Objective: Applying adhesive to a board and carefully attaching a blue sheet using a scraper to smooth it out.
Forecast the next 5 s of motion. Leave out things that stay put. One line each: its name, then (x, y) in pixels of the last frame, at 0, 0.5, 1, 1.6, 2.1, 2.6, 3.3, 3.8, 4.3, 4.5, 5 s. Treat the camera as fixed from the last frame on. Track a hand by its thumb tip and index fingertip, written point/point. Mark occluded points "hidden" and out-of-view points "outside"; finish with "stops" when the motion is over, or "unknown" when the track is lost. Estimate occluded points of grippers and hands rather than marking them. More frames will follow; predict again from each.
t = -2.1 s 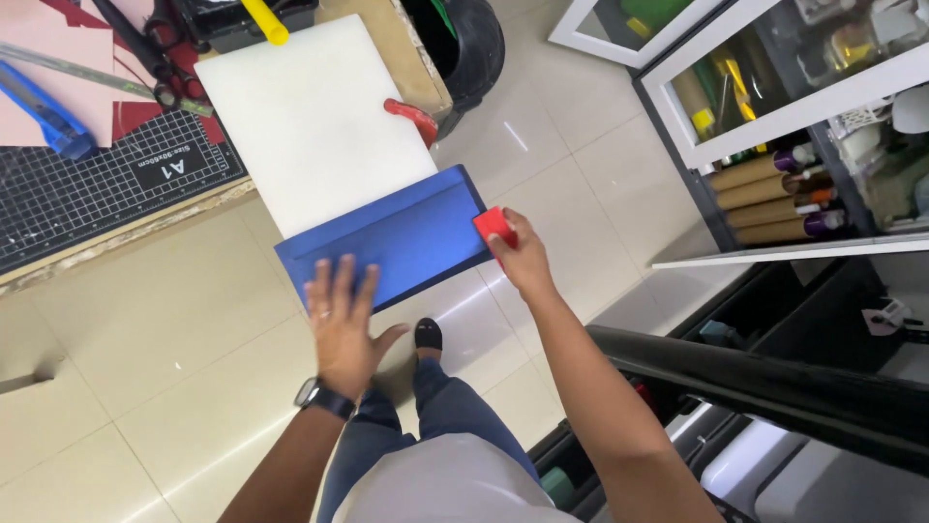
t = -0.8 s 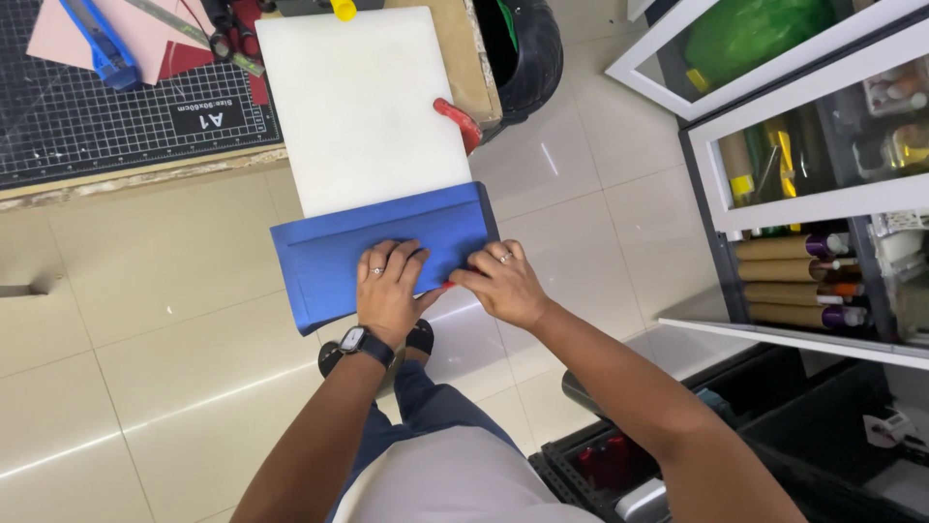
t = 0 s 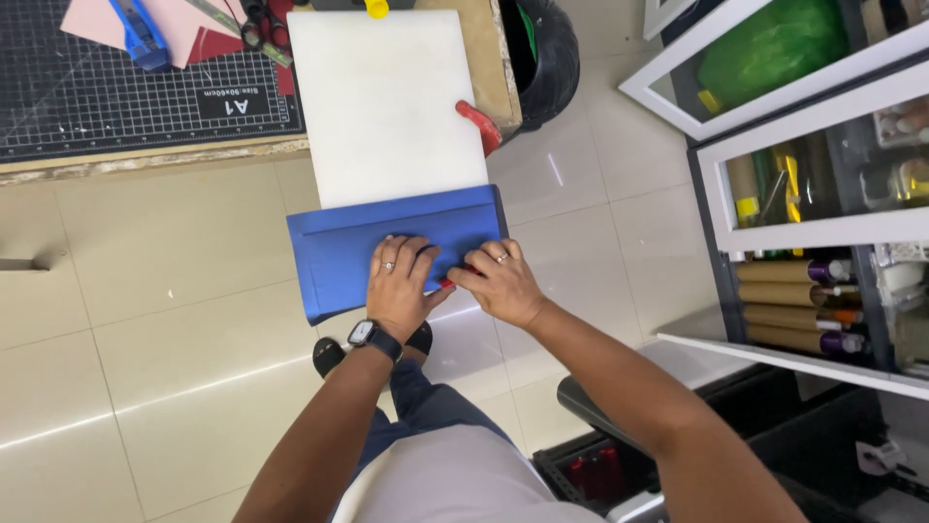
red plastic scraper: (447, 283) (450, 286) (462, 267) (507, 261) (420, 280) (478, 270) (401, 285) (413, 289) (382, 296) (347, 307) (452, 267)
left hand: (449, 283)/(436, 250) (448, 286)/(436, 250) (448, 288)/(436, 250) (413, 293)/(418, 252) (406, 285)/(413, 248) (398, 294)/(410, 249) (358, 306)/(354, 257) (355, 303)/(327, 249) (350, 303)/(322, 244) (351, 301)/(317, 242) (350, 305)/(304, 237)
right hand: (461, 278)/(451, 276) (461, 280)/(456, 278) (467, 279)/(467, 257) (502, 270)/(515, 260) (413, 291)/(422, 280) (477, 280)/(488, 274) (400, 299)/(404, 283) (400, 320)/(423, 293) (377, 308)/(385, 293) (345, 319)/(355, 306) (448, 278)/(462, 270)

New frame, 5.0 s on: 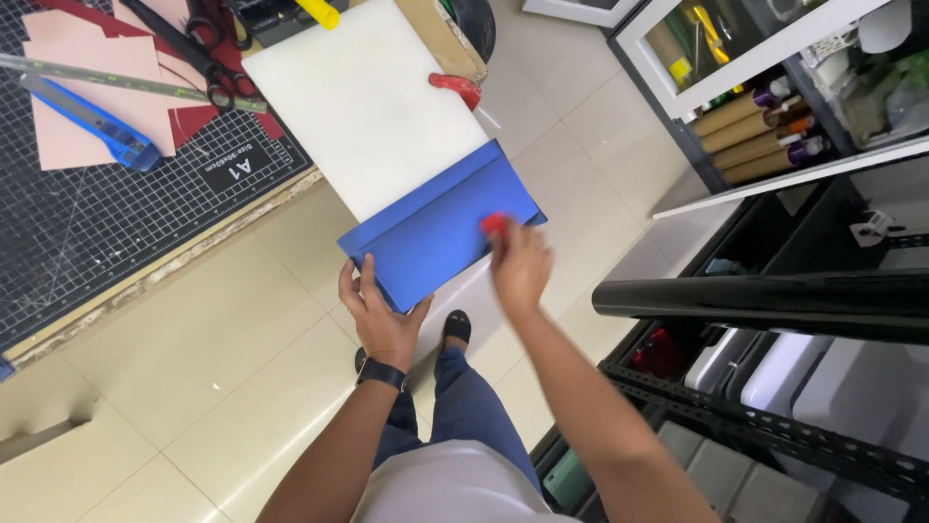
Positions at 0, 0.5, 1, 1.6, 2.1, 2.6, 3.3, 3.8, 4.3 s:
red plastic scraper: (495, 225) (490, 187) (395, 240) (480, 183) (450, 193) (403, 266) (589, 184) (533, 226) (540, 211)
blue sheet: (441, 227) (446, 224) (462, 215) (454, 224) (451, 223) (465, 215) (463, 221) (431, 228) (445, 240)
left hand: (427, 298)/(367, 257) (431, 295)/(361, 255) (431, 296)/(372, 258) (438, 297)/(371, 251) (431, 299)/(373, 252) (389, 275)/(379, 253) (411, 278)/(355, 241) (482, 238)/(500, 208) (512, 167)/(498, 165)
right hand: (496, 237)/(505, 224) (492, 198)/(504, 178) (397, 255)/(401, 227) (476, 196)/(492, 173) (451, 206)/(461, 189) (408, 281)/(409, 256) (582, 192)/(604, 176) (529, 236)/(531, 213) (549, 214)/(537, 202)

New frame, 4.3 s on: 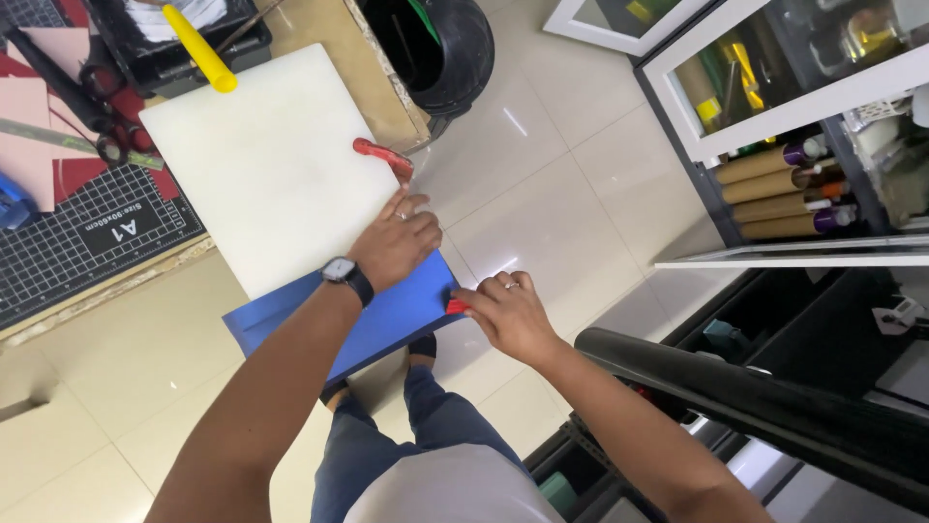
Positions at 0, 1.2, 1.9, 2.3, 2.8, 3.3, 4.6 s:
red plastic scraper: (457, 305) (438, 275) (395, 245) (378, 250) (288, 296) (421, 246) (384, 271)
blue sheet: (356, 317) (362, 316) (349, 322) (345, 318) (347, 311) (335, 316) (350, 311)
left hand: (442, 244)/(432, 237) (446, 212)/(426, 227) (393, 352)/(386, 321) (372, 353)/(357, 323) (372, 354)/(357, 328) (326, 382)/(270, 346) (279, 386)/(256, 334)
right hand: (465, 310)/(456, 294) (450, 275)/(442, 272) (399, 247)/(391, 237) (384, 249)/(369, 242) (305, 305)/(274, 292) (427, 261)/(418, 227) (382, 294)/(382, 258)

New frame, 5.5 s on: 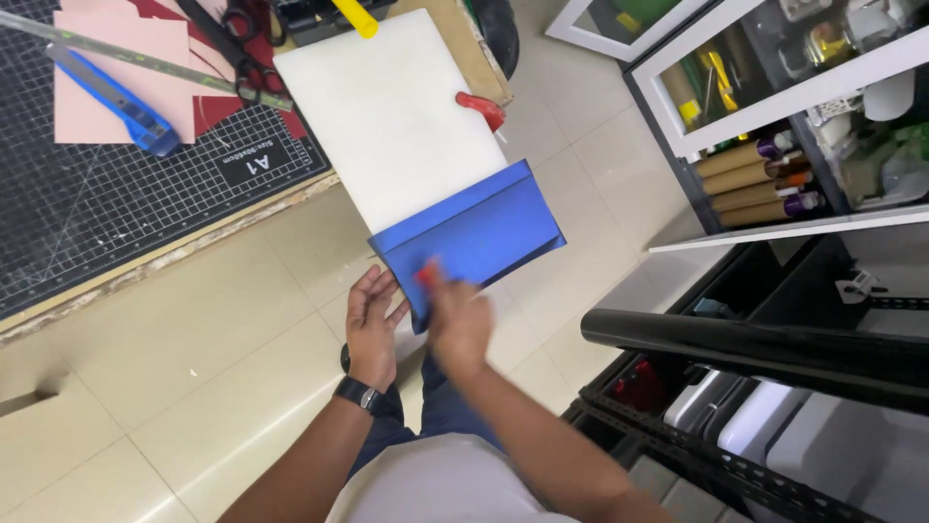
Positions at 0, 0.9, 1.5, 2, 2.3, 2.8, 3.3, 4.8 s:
red plastic scraper: (428, 275) (459, 183) (395, 172) stops
blue sheet: (467, 240) (458, 247) (458, 237) (452, 256) (456, 257) (454, 265) (499, 245) (458, 243)
glue roller with yellow handle: (353, 13) (353, 13) (353, 13) (353, 13) (353, 13) (353, 13) (353, 13) outside
left hand: (385, 298)/(377, 267) (412, 305)/(397, 265) (453, 308)/(420, 261) (553, 252)/(542, 201) (557, 246)/(546, 203) (561, 239)/(548, 195) (482, 302)/(430, 265) (462, 280)/(461, 245)
right hand: (439, 297)/(430, 263) (456, 197)/(467, 168) (518, 216)/(529, 176) (519, 190)/(496, 209) (472, 182)/(453, 204) (468, 180)/(448, 199) (546, 182)/(537, 184) outside

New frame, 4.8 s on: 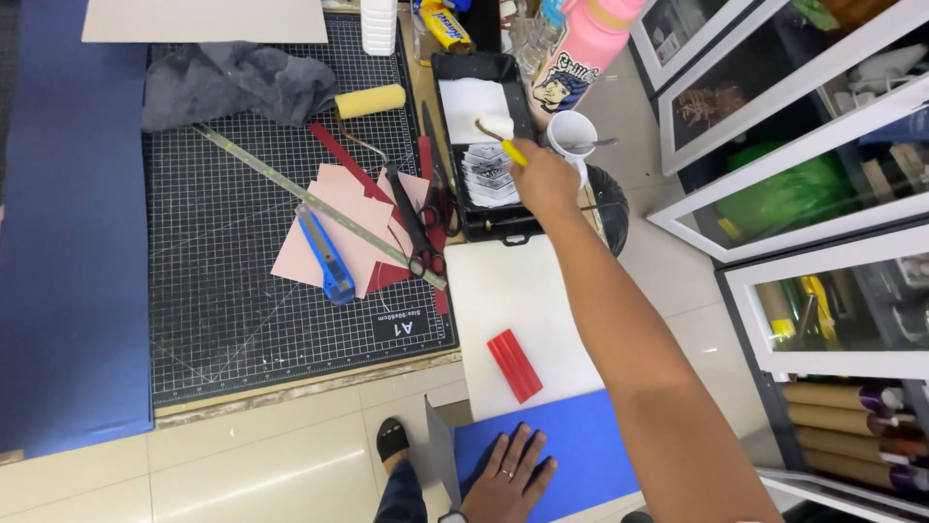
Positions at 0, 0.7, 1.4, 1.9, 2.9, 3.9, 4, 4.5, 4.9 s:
blue sheet: (555, 455) (554, 454) (554, 454) (555, 453) outside (436, 476) (436, 481) (431, 470) (428, 465)
glue roller with yellow handle: (507, 144) (497, 150) (509, 150) (513, 160) outside outside (651, 488) (603, 510) outside
left hand: (549, 496)/(556, 459) (546, 497)/(555, 464) (546, 492)/(556, 462) outside/(558, 461) outside/(402, 516) (508, 510)/(466, 499) (508, 508)/(463, 497) (502, 501)/(463, 486) (495, 498)/(464, 482)
right hand: (514, 162)/(515, 144) (506, 164)/(504, 148) (518, 160)/(518, 152) (529, 168)/(527, 165) outside outside (656, 515)/(653, 486) outside/(605, 508) outside

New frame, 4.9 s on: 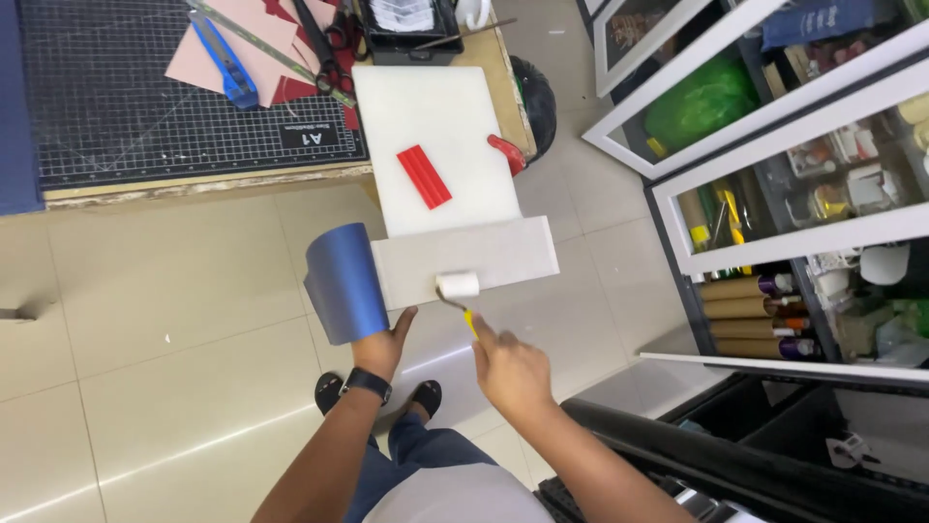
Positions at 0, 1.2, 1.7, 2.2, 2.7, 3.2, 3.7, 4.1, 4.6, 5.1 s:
blue sheet: (345, 283) (355, 281) (357, 281) (363, 279) (362, 280) (365, 279) (367, 279) (370, 281) (379, 274) (379, 274)
glue roller with yellow handle: (467, 312) (416, 269) (421, 319) (411, 263) (421, 318) (431, 312) (468, 289) (541, 269) (585, 259) (627, 247)
left hand: (411, 311)/(383, 303) (418, 322)/(400, 309) (422, 323)/(404, 307) (419, 321)/(402, 311) (416, 325)/(404, 318) (415, 329)/(402, 331) (423, 325)/(406, 322) (433, 303)/(401, 277) (446, 299)/(410, 275) (446, 297)/(408, 273)
right hand: (479, 348)/(475, 320) (424, 300)/(425, 275) (433, 355)/(432, 331) (421, 294)/(421, 272) (433, 348)/(430, 329) (454, 342)/(443, 320) (505, 295)/(483, 293) (573, 270)/(562, 274) (614, 262)/(592, 260) (658, 252)/(638, 250)

